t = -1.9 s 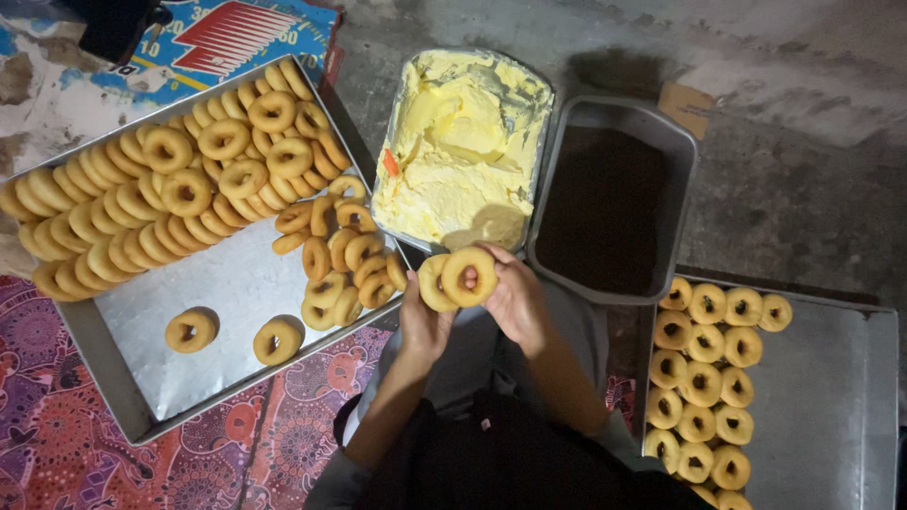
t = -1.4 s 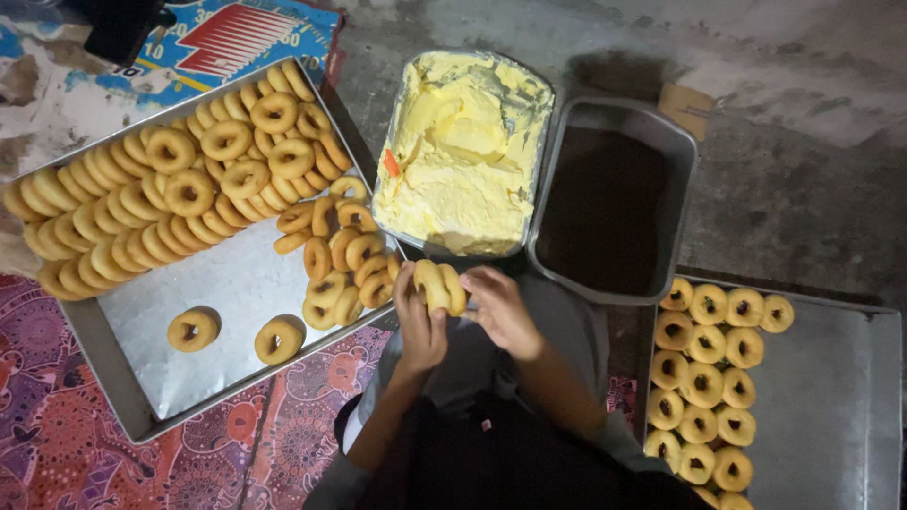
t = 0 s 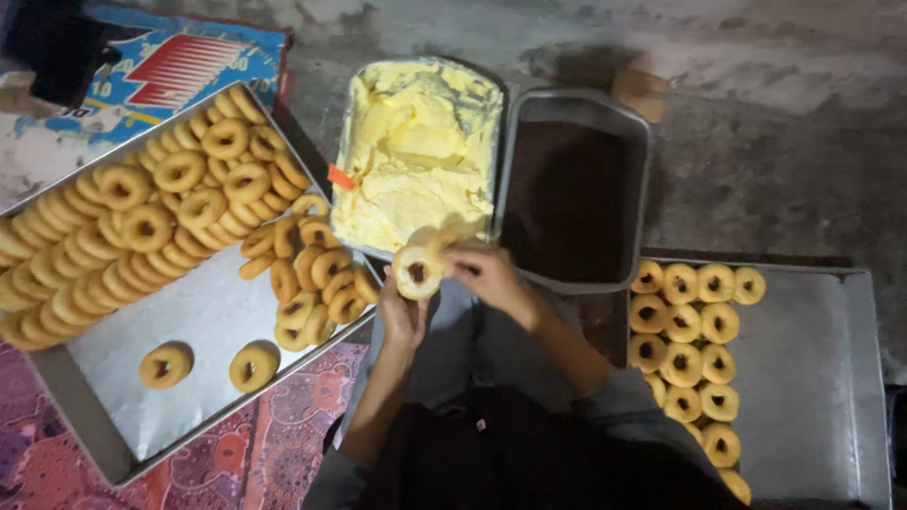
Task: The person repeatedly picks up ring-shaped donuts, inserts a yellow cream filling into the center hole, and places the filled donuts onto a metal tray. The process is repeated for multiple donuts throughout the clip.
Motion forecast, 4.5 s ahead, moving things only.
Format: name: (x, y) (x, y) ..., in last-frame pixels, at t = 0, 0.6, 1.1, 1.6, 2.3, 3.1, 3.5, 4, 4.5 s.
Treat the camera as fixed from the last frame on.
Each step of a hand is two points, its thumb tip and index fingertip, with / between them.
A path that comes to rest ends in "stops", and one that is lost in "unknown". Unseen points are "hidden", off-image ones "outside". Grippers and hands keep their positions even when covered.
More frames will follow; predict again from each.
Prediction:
golden ring donut: (451, 248) (580, 253) (555, 229) (775, 323) (753, 331) (746, 326) stops
golden ring donut: (417, 272) (565, 257) (565, 241) hidden hidden hidden hidden hidden hidden
golden ring donut: hidden hidden hidden hidden hidden (417, 297) (392, 278) (419, 214) (416, 222)
golden ring donut: hidden hidden hidden hidden hidden (394, 302) (387, 310) (386, 280) (389, 270)
left hand: (385, 270)/(409, 257) (558, 267)/(560, 254) (551, 233)/(567, 228) (515, 250)/(513, 220) (349, 309)/(317, 284) (407, 317)/(382, 298) (356, 281)/(393, 274) (358, 277)/(381, 263) (361, 275)/(377, 257)
right hand: (449, 275)/(443, 262) (608, 256)/(606, 248) (597, 236)/(614, 214) (805, 327)/(800, 317) (772, 313)/(804, 320) (430, 322)/(436, 311) (411, 295)/(401, 277) (422, 243)/(409, 228) (413, 237)/(408, 222)

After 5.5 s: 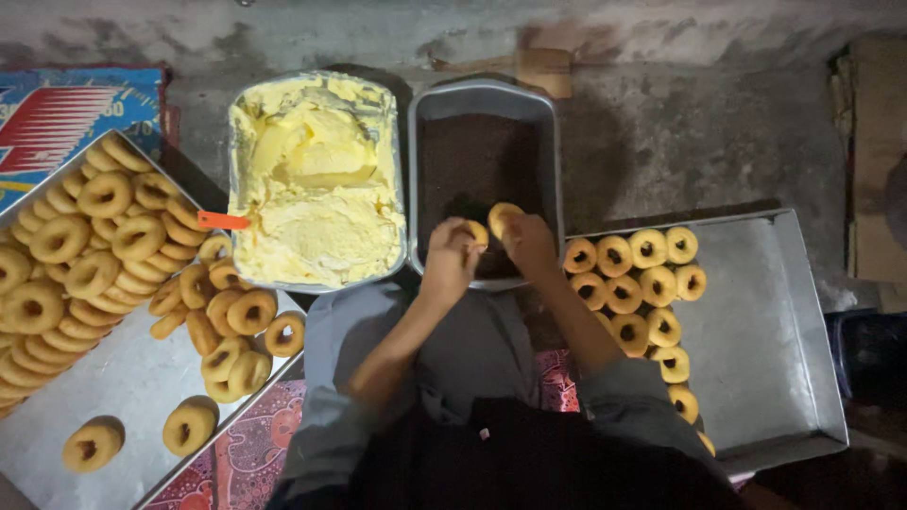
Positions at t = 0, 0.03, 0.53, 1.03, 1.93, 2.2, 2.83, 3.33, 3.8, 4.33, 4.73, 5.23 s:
golden ring donut: (505, 220) (504, 217) (468, 218) (643, 263) (684, 315) stops
golden ring donut: hidden hidden hidden hidden hidden (292, 320) (329, 268) (301, 238) (315, 225) (321, 242) (494, 245) (508, 222)
golden ring donut: hidden hidden hidden hidden hidden hidden hidden (250, 305) (281, 300) (309, 291) (420, 252) (471, 222)
left hand: (469, 248)/(466, 240) (477, 249)/(475, 238) (457, 227)/(470, 219) (439, 231)/(440, 201) (257, 315)/(217, 301) (288, 319)/(263, 321) (231, 305)/(196, 311) (215, 319)/(234, 298) (241, 312)/(269, 285) (287, 304)/(296, 282) (404, 254)/(418, 239) (448, 221)/(465, 217)
right hand: (506, 226)/(505, 215) (511, 221)/(512, 210) (486, 231)/(494, 208) (655, 269)/(649, 253) (664, 277)/(691, 268) (428, 335)/(416, 319) (331, 293)/(323, 274) (298, 260)/(282, 249) (306, 253)/(292, 242) (317, 265)/(305, 252) (490, 239)/(485, 229) (524, 230)/(522, 215)

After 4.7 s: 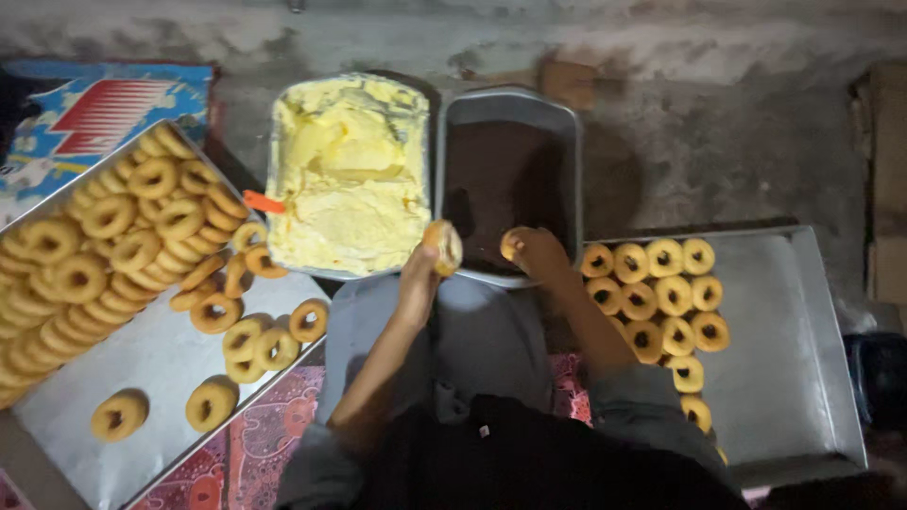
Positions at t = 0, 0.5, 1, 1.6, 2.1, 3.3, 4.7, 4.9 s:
golden ring donut: (516, 245) (533, 221) (582, 236) (724, 367) (712, 361) stops
golden ring donut: (445, 248) (495, 221) hidden hidden hidden hidden hidden hidden
golden ring donut: (309, 320) (309, 320) (309, 320) (309, 320) (309, 320) hidden (374, 237) (357, 257)
pale ring donut: (276, 348) (276, 348) (276, 348) (276, 348) (276, 348) hidden (341, 291) (346, 288)
left hand: (430, 249)/(443, 235) (472, 219)/(488, 217) (514, 212)/(506, 207) (452, 239)/(476, 262) (498, 223)/(497, 208) (281, 331)/(247, 322) (300, 301)/(325, 282) (307, 291)/(329, 271)
right hand: (513, 237)/(508, 228) (548, 228)/(546, 214) (599, 233)/(587, 221) (736, 355)/(716, 345) (750, 355)/(786, 366) (593, 311)/(600, 305) (354, 269)/(344, 252) (348, 285)/(334, 274)

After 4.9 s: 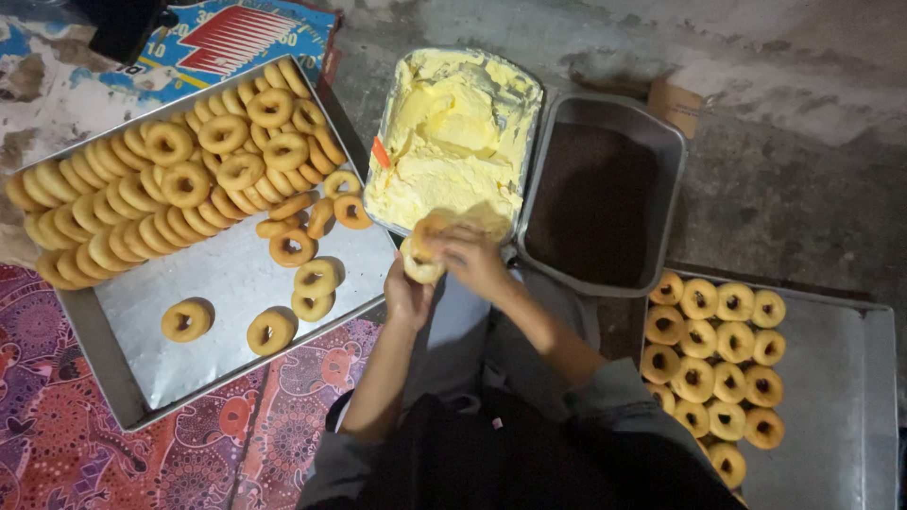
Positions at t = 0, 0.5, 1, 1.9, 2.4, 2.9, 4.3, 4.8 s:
golden ring donut: (435, 235) (460, 212) (585, 242) (581, 230) (804, 406) (786, 483) (755, 475) (755, 475)
pale ring donut: (422, 262) (423, 265) (495, 260) (574, 247) hidden hidden hidden hidden
pale ring donut: (316, 279) (316, 279) (316, 279) (316, 279) (316, 279) (316, 279) (377, 265) (485, 260)
pale ring donut: (312, 303) (312, 303) (312, 303) (312, 303) (312, 303) (312, 303) (389, 284) (426, 277)
left hand: (396, 254)/(419, 241) (401, 260)/(418, 246) (481, 261)/(492, 248) (570, 231)/(586, 227) (504, 251)/(498, 233) (320, 325)/(315, 316) (379, 266)/(373, 255) (416, 270)/(429, 258)
right hand: (441, 258)/(433, 244) (454, 235)/(451, 220) (576, 248)/(580, 241) (623, 234)/(644, 214) (784, 408)/(806, 403) (789, 472)/(774, 468) (535, 272)/(531, 258) (496, 270)/(493, 248)

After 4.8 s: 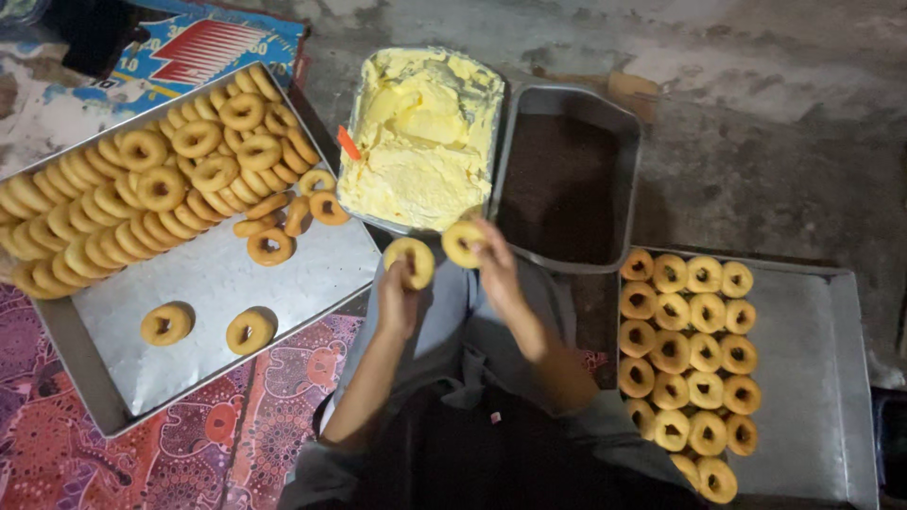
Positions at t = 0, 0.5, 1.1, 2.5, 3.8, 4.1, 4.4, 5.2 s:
pale ring donut: (463, 242) (398, 233) (388, 221) (434, 229) (587, 214) (567, 201) (586, 202) (589, 192)
pale ring donut: (408, 264) (380, 265) (383, 255) (431, 267) (549, 218) (561, 216) (568, 206) (572, 202)
left hand: (398, 257)/(410, 246) (347, 262)/(373, 248) (355, 255)/(377, 241) (404, 256)/(423, 246) (527, 217)/(539, 215) (535, 213)/(548, 208) (551, 202)/(560, 205) (551, 200)/(564, 193)
right hand: (474, 249)/(470, 229) (404, 245)/(396, 226) (397, 246)/(385, 226) (436, 257)/(426, 238) (594, 227)/(595, 214) (587, 209)/(598, 188) (582, 214)/(596, 198) (586, 217)/(588, 197)

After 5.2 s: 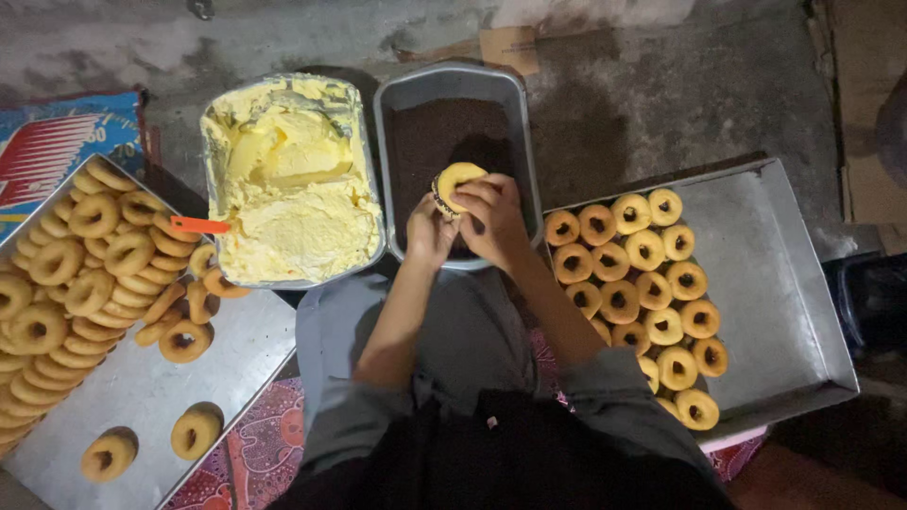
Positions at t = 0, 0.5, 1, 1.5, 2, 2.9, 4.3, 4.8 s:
pale ring donut: (462, 186) (553, 222) (765, 405) (739, 407) (705, 404) stops
golden ring donut: (108, 456) (108, 456) (108, 456) (108, 456) (89, 473) (220, 358) (309, 231) (307, 229)
golden ring donut: (194, 433) (194, 433) (194, 433) (194, 433) (194, 433) hidden (284, 319) (282, 311)
left hand: (436, 198)/(447, 186) (445, 221)/(448, 218) (380, 319)/(372, 297) (312, 330)/(301, 318) (101, 445)/(30, 487) (208, 368)/(170, 387) (239, 335)/(264, 310) (247, 331)/(261, 304)
right hand: (464, 215)/(455, 199) (572, 231)/(562, 219) (793, 389)/(786, 381) (739, 377)/(760, 367) (701, 359)/(733, 354) (623, 302)/(631, 290) (283, 267)/(276, 248) (279, 263)/(267, 252)

